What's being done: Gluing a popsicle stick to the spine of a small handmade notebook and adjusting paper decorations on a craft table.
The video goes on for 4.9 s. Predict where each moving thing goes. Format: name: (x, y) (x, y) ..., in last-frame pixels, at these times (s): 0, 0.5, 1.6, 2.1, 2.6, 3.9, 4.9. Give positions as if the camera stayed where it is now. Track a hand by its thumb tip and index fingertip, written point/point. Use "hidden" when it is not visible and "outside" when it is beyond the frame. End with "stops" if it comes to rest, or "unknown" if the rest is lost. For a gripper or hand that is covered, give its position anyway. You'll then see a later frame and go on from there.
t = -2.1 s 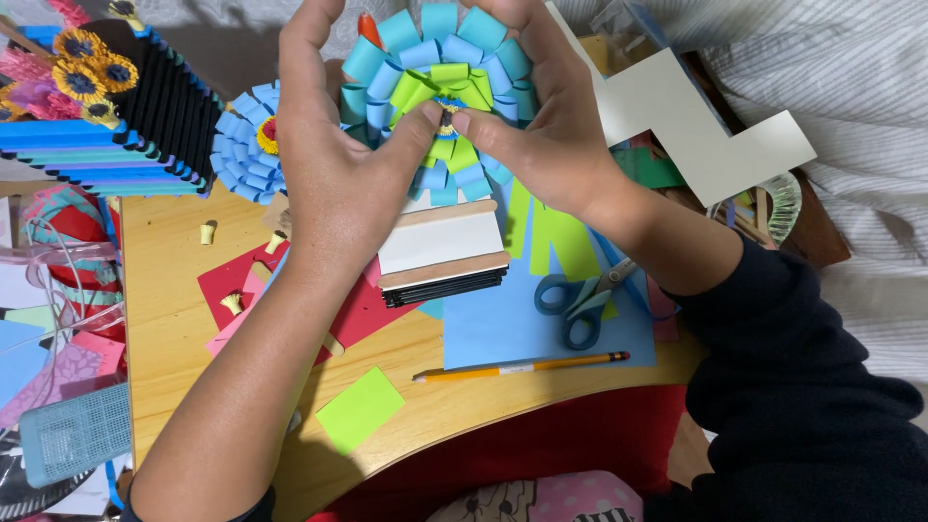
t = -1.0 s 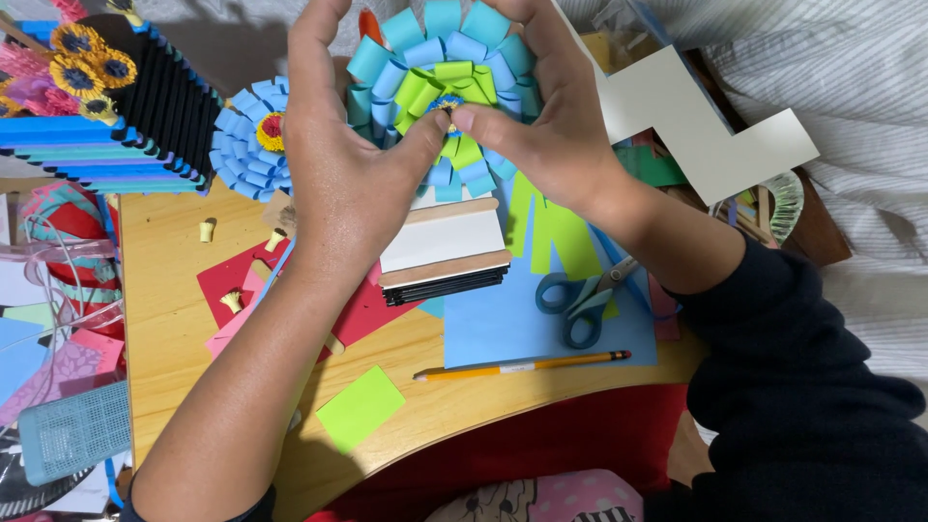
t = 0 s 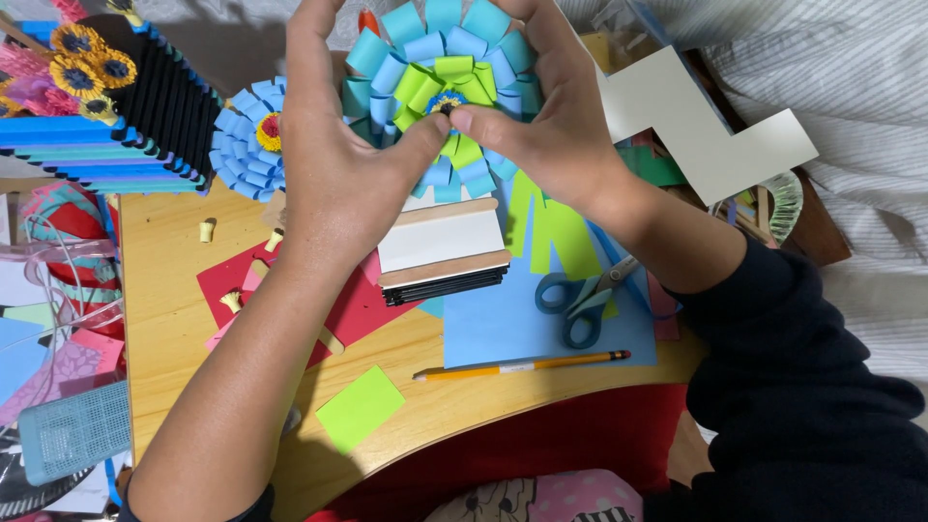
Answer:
teal, blue and green paper flower: (441, 99) (444, 117) (495, 71) (512, 68) (498, 84) stops
left hand: (440, 114)/outside (436, 109)/outside (366, 56)/outside (363, 58)/outside (344, 61)/(356, 29) (374, 204)/(372, 162) (381, 215)/(380, 170)
right hand: (449, 110)/(462, 23) (449, 108)/(463, 15) (514, 44)/(512, 1) (525, 39)/(543, 6) (501, 58)/(483, 43) (502, 198)/(466, 165) (502, 204)/(461, 170)

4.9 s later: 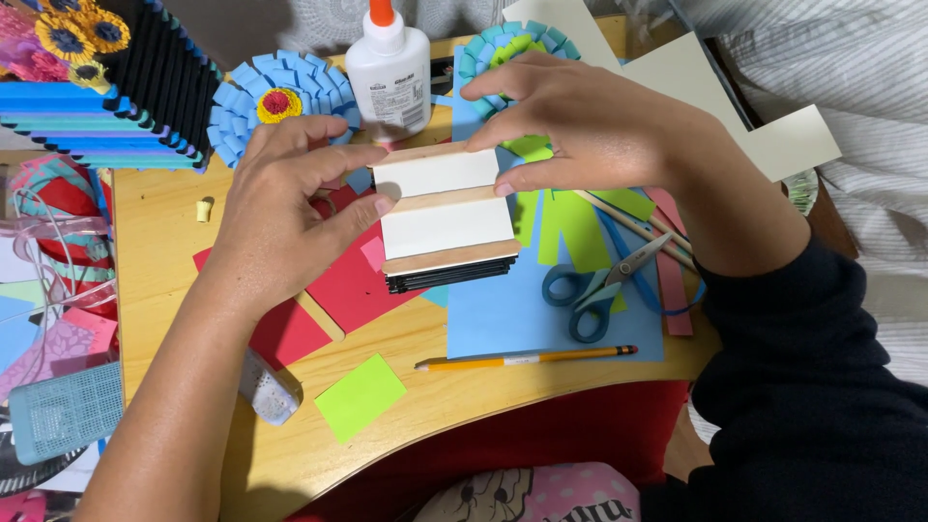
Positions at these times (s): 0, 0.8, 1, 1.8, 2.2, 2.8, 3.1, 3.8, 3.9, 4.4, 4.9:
left hand: (387, 199)/(387, 151) (387, 201)/(383, 157) (387, 203)/(384, 158) (385, 198)/(385, 154) (368, 189)/(375, 148) (369, 187)/(378, 145) (395, 238)/(387, 147) (403, 266)/(395, 150) stops
right hand: (511, 191)/(470, 155) (508, 192)/(473, 160) (507, 192)/(474, 161) (507, 191)/(474, 157) (495, 180)/(466, 170) (500, 159)/(458, 150) (503, 215)/(452, 151) (510, 239)/(456, 154) (511, 241)/(455, 152) (513, 242)/(445, 151) (516, 249)/(446, 151)

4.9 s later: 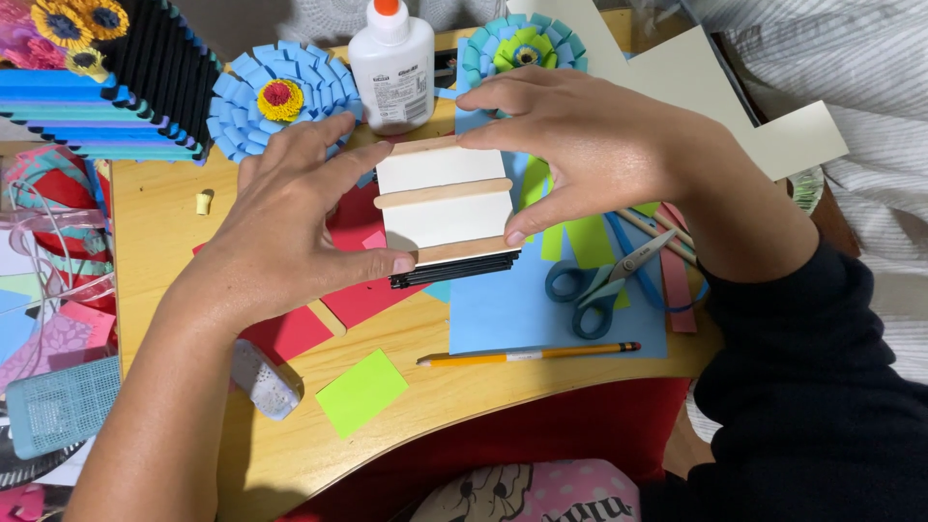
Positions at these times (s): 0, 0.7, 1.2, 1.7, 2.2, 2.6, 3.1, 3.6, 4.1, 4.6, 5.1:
left hand: (408, 262)/(394, 146) (407, 262)/(397, 146) (408, 261)/(400, 145) (408, 262)/(401, 146) (408, 262)/(412, 172) (414, 269)/(419, 207) stops
right hand: (519, 244)/(449, 144) (518, 241)/(450, 144) (517, 243)/(450, 143) (519, 242)/(454, 143) (523, 251)/(462, 173) (524, 260)/(458, 197) (525, 260)/(462, 196) (524, 254)/(459, 194) (527, 254)/(460, 196) stops

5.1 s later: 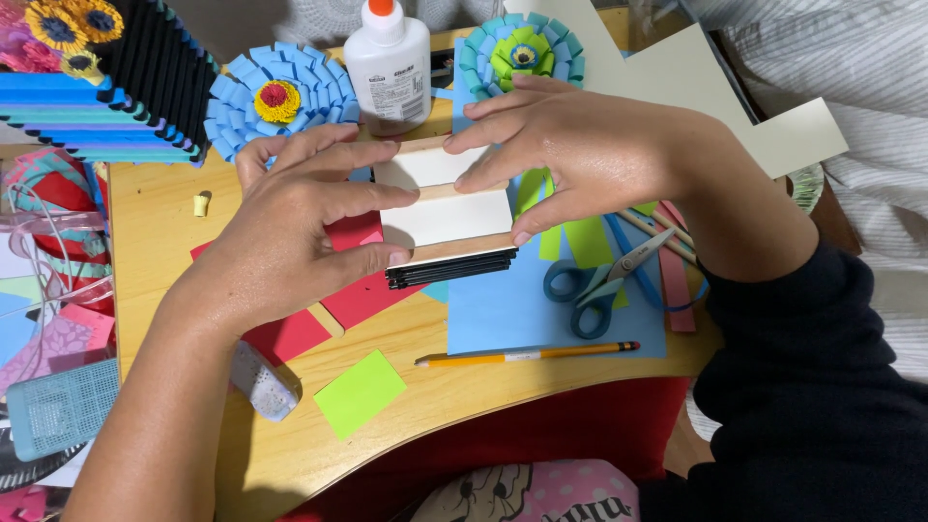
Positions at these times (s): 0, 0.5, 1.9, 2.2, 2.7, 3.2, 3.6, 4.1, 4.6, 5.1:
left hand: (403, 257)/(415, 211) (404, 257)/(414, 211) (336, 155)/(348, 134) (334, 155)/(346, 134) (335, 154)/(345, 137) (336, 153)/(345, 137) (331, 150)/(340, 132) (321, 143)/(331, 129) (339, 150)/(354, 139) (335, 166)/(344, 143)
right hand: (524, 240)/(465, 195) (521, 240)/(463, 195) (523, 153)/(472, 120) (521, 150)/(472, 116) (519, 155)/(468, 123) (507, 138)/(466, 113) (499, 109)/(465, 89) (526, 105)/(525, 104) (540, 130)/(521, 125) (499, 225)/(480, 129)

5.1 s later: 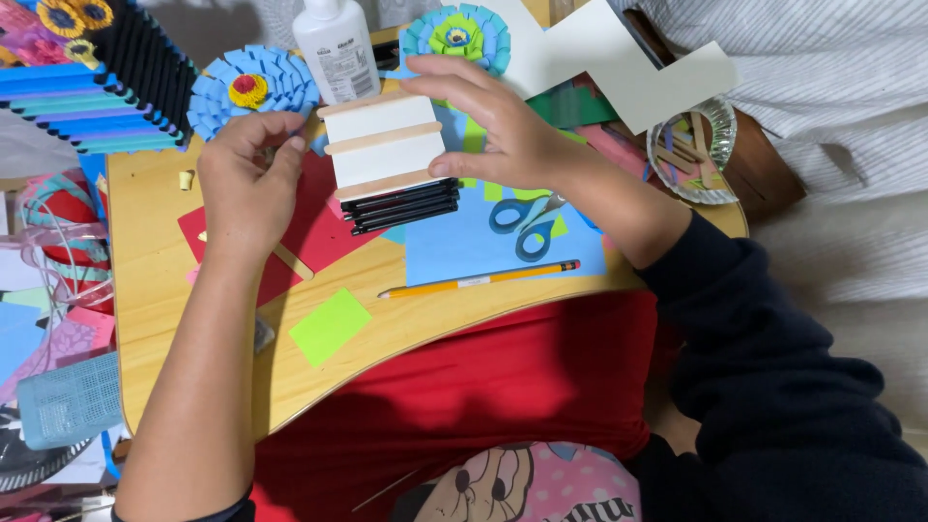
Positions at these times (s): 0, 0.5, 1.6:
left hand: (295, 141)/(301, 121) (283, 143)/(293, 131) (320, 197)/(307, 168)
right hand: (430, 168)/(404, 88) (452, 110)/(424, 65) (473, 96)/(425, 61)

